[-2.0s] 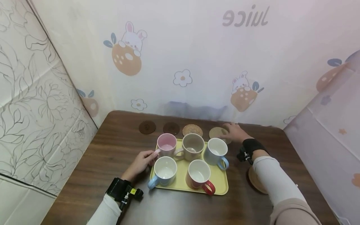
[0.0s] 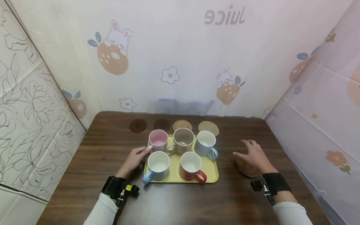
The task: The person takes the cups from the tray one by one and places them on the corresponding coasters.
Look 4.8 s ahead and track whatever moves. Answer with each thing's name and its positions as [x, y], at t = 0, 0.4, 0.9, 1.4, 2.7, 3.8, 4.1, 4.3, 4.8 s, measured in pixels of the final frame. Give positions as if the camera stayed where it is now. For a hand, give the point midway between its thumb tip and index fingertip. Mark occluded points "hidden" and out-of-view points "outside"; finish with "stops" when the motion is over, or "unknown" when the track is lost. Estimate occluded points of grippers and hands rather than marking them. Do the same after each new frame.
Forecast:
brown wooden coaster: [246, 166] [245, 164] [245, 163] [245, 163] [246, 163] [244, 136] [239, 128] [235, 126] [231, 123]
right hand: [244, 148] [250, 161] [251, 165] [250, 166] [250, 166] [248, 139] [243, 131] [239, 128] [235, 125]

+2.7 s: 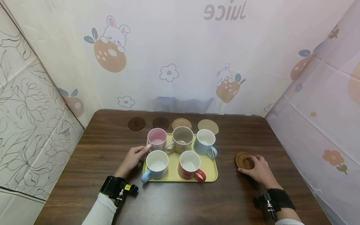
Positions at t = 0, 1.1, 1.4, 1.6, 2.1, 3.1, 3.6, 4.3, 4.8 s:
brown wooden coaster: [245, 161] [244, 134] [239, 126] [235, 124] [231, 122] [228, 126] stops
right hand: [250, 164] [248, 137] [242, 129] [239, 126] [235, 124] [233, 128] stops

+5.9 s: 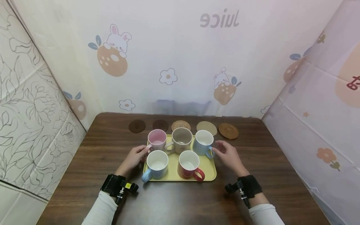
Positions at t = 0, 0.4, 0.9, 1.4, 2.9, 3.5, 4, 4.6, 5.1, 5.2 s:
pink mug: [157, 140] [157, 140] [157, 140] [157, 140] [152, 133] [144, 122] [138, 116] [135, 118] stops
left hand: [155, 150] [154, 150] [154, 151] [154, 151] [147, 142] [139, 130] [135, 123] [132, 125] stops

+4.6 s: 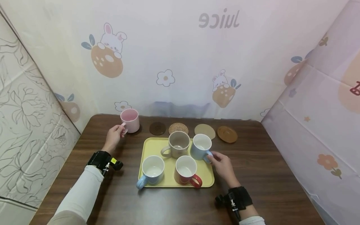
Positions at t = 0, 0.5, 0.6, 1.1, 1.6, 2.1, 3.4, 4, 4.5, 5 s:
left hand: [127, 127] [128, 128] [128, 128] [127, 126] [120, 128] [130, 141] [146, 175] [149, 182] stops

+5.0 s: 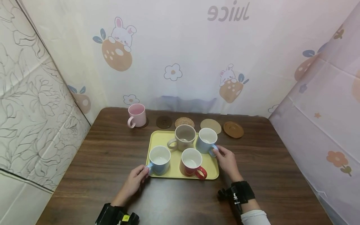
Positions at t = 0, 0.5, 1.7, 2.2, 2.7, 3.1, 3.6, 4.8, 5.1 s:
light blue mug: [160, 160] [159, 158] [158, 124] [160, 117] [162, 113] [163, 114] stops
left hand: [153, 172] [151, 168] [150, 133] [155, 125] [158, 120] [160, 120] [159, 122] [158, 121] [155, 119]

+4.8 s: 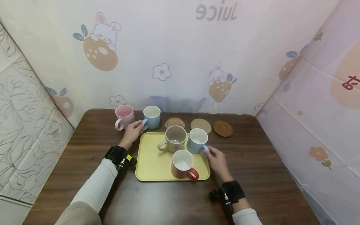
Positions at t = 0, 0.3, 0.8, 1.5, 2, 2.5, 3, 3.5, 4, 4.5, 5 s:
taupe mug: [175, 138] [175, 138] [175, 138] [175, 138] [175, 138] [175, 138] [175, 138] [176, 138] [176, 138] [172, 133] [174, 121]
left hand: [148, 122] [144, 120] [148, 123] [165, 136] [168, 142] [168, 144] [168, 145] [168, 145] [168, 146] [165, 141] [167, 129]

